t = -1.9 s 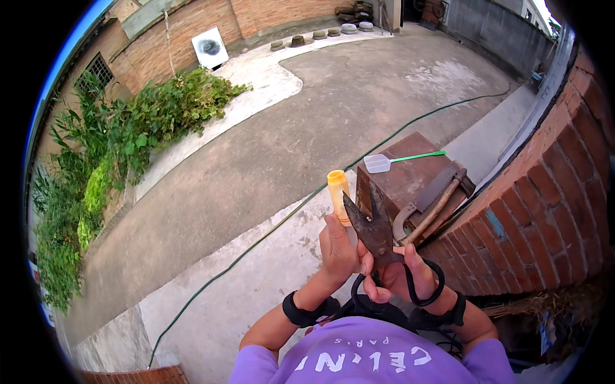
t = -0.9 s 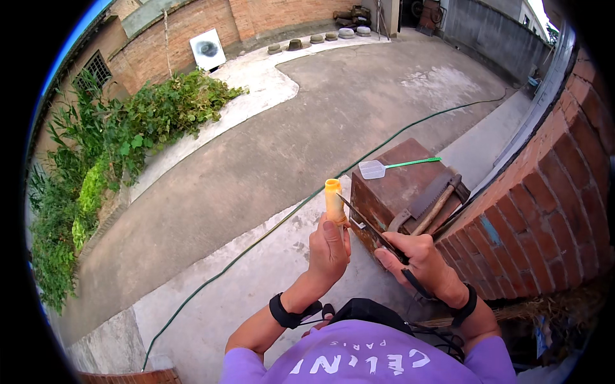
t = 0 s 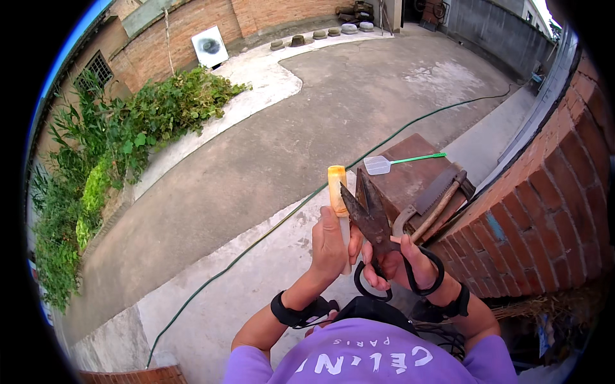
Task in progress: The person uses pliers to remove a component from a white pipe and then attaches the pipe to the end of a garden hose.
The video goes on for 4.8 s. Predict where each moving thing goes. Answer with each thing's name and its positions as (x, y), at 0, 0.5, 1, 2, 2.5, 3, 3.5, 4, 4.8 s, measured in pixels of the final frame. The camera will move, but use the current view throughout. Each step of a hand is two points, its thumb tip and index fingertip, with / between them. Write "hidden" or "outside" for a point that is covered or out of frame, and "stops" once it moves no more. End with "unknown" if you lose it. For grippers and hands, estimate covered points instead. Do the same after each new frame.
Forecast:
rusty scissors with black handles: (381, 241) (385, 244) (385, 247) (406, 243) (379, 247) (385, 240) (401, 227) (383, 244) (377, 245)
short white pipe: (345, 235) (348, 229) (351, 229) (326, 224) (341, 238) (333, 224) (326, 213) hidden hidden
left hand: (321, 209)/(358, 228) (326, 213)/(364, 236) (330, 218)/(356, 221) (335, 222)/(331, 220) (321, 215)/(356, 224) (339, 211)/(346, 210) (344, 207)/(327, 201) (341, 212)/(343, 214) (344, 210)/(328, 183)
right hand: (401, 240)/(364, 257) (397, 237)/(370, 263) (388, 250)/(377, 266) (398, 255)/(407, 252) (406, 239)/(367, 268) (387, 244)/(373, 257) (393, 236)/(408, 224) (420, 229)/(371, 264) (409, 225)/(358, 261)

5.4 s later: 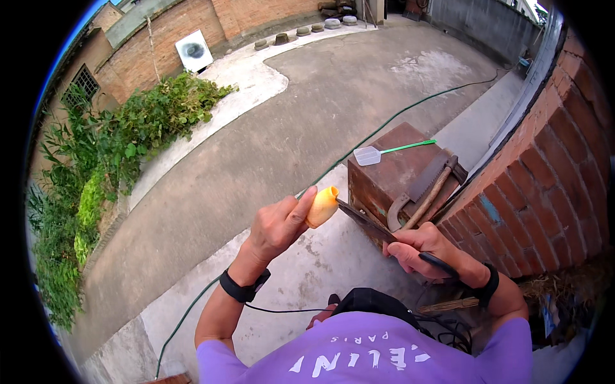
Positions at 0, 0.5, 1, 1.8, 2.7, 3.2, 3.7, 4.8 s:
rusty scissors with black handles: (390, 239) (378, 246) (392, 241) (392, 233) (420, 234) (404, 231) (407, 188) hidden
short white pipe: hidden hidden hidden (327, 218) (326, 218) (314, 222) (322, 168) (290, 114)
short yellow hose piece: (323, 206) (324, 194) (320, 207) (341, 192) (334, 188) (322, 188) (329, 140) (306, 103)
left hand: (310, 212)/(311, 185) (322, 209)/(310, 180) (313, 212)/(316, 187) (335, 205)/(341, 190) (326, 198)/(336, 196) (312, 199)/(329, 196) (323, 147)/(335, 151) (295, 101)/(302, 107)
right hand: (390, 248)/(387, 260) (395, 227)/(362, 268) (383, 249)/(391, 243) (385, 236)/(383, 245) (409, 244)/(410, 237) (392, 237)/(397, 233) (398, 190)/(404, 189) (318, 99)/(317, 102)

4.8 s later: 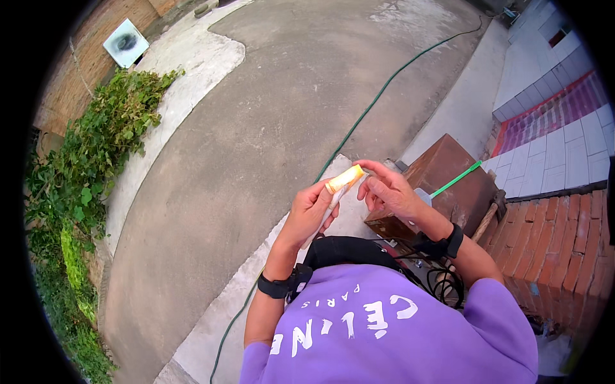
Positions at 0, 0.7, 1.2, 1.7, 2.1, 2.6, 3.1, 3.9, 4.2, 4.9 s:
rusty scissors with black handles: hidden (448, 232) (448, 232) (448, 232) (438, 214) (424, 191) (421, 186) stops
short white pipe: (324, 217) (284, 140) (339, 91) (354, 79) (328, 56) (306, 36) (341, 42) (362, 51) (366, 53) (368, 56)
short yellow hose piece: (345, 179) (295, 107) (354, 68) (371, 60) (346, 44) (320, 20) (360, 28) (382, 39) (386, 41) (387, 45)
wooden-handled hammer: (485, 221) (475, 233) (479, 241) (488, 229) (483, 241) stops
left hand: (325, 184)/(339, 188) (287, 113)/(294, 121) (347, 69)/(352, 76) (365, 59)/(369, 65) (333, 40)/(339, 46) (312, 21)/(317, 28) (352, 28)/(357, 35) (375, 38)/(380, 44) (379, 40)/(384, 48) (381, 44)/(385, 50)
right hand: (373, 174)/(360, 165) (456, 241)/(462, 244) (456, 286)/(463, 286) (472, 254)/(481, 252) (404, 109)/(404, 108) (440, 191)/(444, 194) (415, 232)/(418, 237) (377, 260)/(375, 262) (378, 245)/(375, 246) (436, 246)/(433, 249)

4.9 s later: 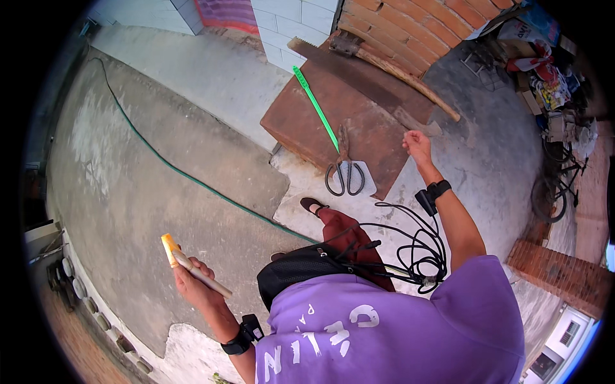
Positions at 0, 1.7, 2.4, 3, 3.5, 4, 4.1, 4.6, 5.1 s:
rusty scissors with black handles: (344, 162) (376, 97) (194, 309) hidden hidden hidden hidden hidden hidden
short white pipe: (201, 275) (201, 288) (190, 339) (129, 357) (115, 353) (108, 360) (106, 359) (101, 361) (113, 373)
short yellow hose piece: (170, 249) (171, 265) (156, 317) (128, 284) (108, 347) (101, 357) (100, 357) (95, 356) (98, 334)
hand saw with curved handle: (370, 88) (352, 71) (352, 71) hidden hidden hidden hidden hidden hidden
left hand: (175, 262)/(177, 245) (176, 281)/(183, 271) (173, 335)/(175, 320) (128, 359)/(124, 348) (111, 352)/(114, 349) (105, 359)/(106, 357) (104, 358)/(106, 357) (99, 361)/(100, 359) (115, 378)/(112, 375)
right hand: (406, 135)/(407, 137) (368, 88)/(370, 84) (148, 314)/(151, 310) (120, 281)/(125, 279) (105, 346)/(107, 348) (106, 360)/(104, 360) (104, 360)/(103, 360) (97, 358)/(97, 358) (96, 335)/(98, 334)

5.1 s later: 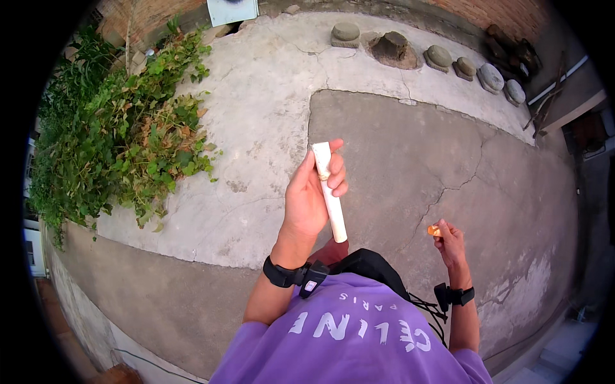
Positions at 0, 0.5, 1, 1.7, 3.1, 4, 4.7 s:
short white pipe: (330, 192) (316, 62) (261, 54) (238, 35) (433, 19) (545, 127) (580, 194)
short yellow hose piece: (434, 230) (432, 189) (372, 73) outside hidden hidden hidden
left hand: (315, 152)/(342, 142) (300, 42)/(313, 40) (243, 45)/(251, 43) (224, 34)/(229, 31) (434, 17)/(439, 20) (547, 125)/(547, 130) (584, 190)/(583, 193)
right hand: (443, 221)/(437, 228) (435, 181)/(431, 187) (372, 69)/(374, 76) outside/(269, 1) (424, 18)/(437, 18) (545, 133)/(537, 126) (580, 205)/(577, 202)

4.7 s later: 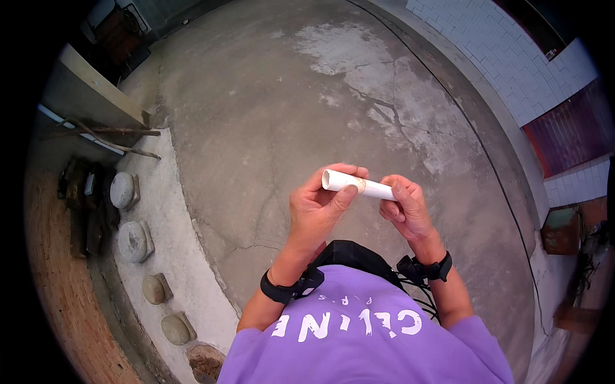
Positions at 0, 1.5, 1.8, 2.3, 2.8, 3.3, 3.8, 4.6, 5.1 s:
short white pipe: (361, 186) outside outside outside outside hidden hidden outside outside
left hand: (353, 184)/(351, 168) (264, 6)/(268, 12) outside outside outside outside outside outside outside
right hand: (397, 183)/(382, 192) outside outside outside outside outside outside outside outside

